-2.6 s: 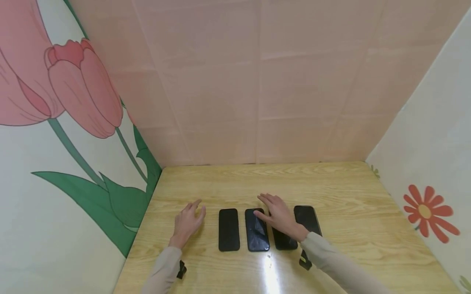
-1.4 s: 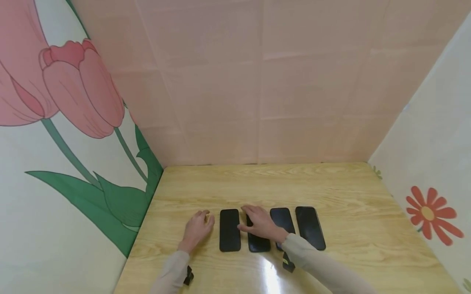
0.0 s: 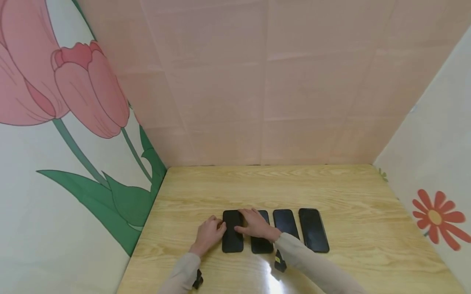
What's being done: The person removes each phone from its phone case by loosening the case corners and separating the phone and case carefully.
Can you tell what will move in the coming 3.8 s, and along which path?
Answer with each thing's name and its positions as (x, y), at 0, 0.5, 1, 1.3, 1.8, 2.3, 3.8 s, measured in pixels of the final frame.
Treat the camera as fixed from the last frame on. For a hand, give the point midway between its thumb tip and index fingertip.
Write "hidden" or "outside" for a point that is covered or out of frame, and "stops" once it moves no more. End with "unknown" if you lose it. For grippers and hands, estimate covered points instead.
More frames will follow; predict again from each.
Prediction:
black smartphone: (233, 231) (232, 230) (232, 229) (234, 229) (237, 226) (239, 221) (244, 211)
dark phone case: (233, 231) (232, 230) (232, 229) (234, 229) (237, 226) (239, 221) (244, 211)
left hand: (232, 224) (231, 224) (232, 222) (233, 221) (234, 218) (237, 214) (244, 207)
right hand: (245, 219) (243, 214) (245, 213) (248, 213) (249, 213) (253, 209) (259, 195)

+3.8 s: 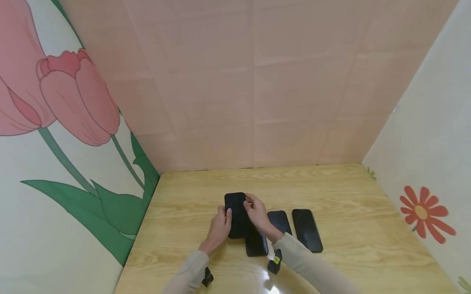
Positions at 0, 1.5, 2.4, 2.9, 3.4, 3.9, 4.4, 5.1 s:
black smartphone: (238, 215) (245, 214) (244, 216) (242, 213) (240, 209) (237, 205) stops
dark phone case: (238, 215) (245, 214) (244, 216) (242, 213) (240, 209) (237, 205) stops
left hand: (238, 210) (247, 207) (246, 209) (245, 206) (242, 204) (239, 200) stops
right hand: (253, 197) (265, 201) (263, 199) (259, 196) (257, 200) (255, 206) (253, 209) (261, 209)

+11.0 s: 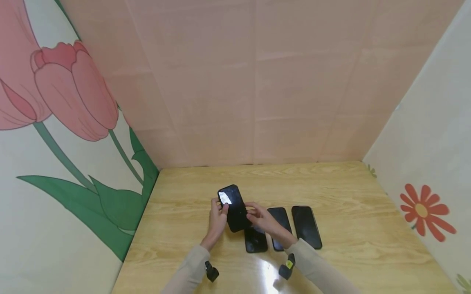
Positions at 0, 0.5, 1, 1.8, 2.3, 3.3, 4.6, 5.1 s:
black smartphone: (234, 207) (237, 208) (239, 208) (245, 207) (247, 205) (240, 193) (233, 193) (233, 194)
dark phone case: (233, 210) (233, 213) (230, 216) (228, 215) stops
left hand: (234, 203) (235, 203) (233, 202) (229, 204) (226, 204) stops
right hand: (254, 211) (255, 212) (259, 211) (263, 209) (265, 208) (255, 197) (249, 196) (249, 196)

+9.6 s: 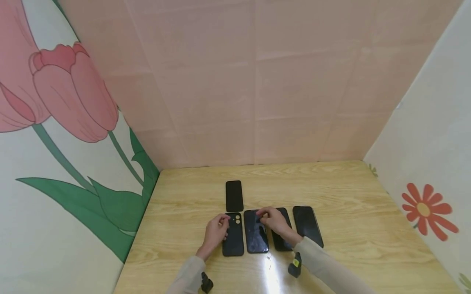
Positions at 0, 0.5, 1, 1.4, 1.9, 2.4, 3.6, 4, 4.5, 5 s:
glossy black smartphone in a case: (256, 231) (256, 231) (256, 231) (256, 231) (257, 231) (257, 231) (259, 212) (257, 209) (259, 203) (264, 205)
left hand: (237, 220) (240, 217) (240, 219) (239, 219) (239, 219) (240, 218) (254, 208) (261, 206) (263, 204) (269, 205)
right hand: (268, 218) (265, 216) (267, 217) (267, 218) (267, 219) (267, 216) (274, 190) (272, 186) (272, 183) (283, 188)

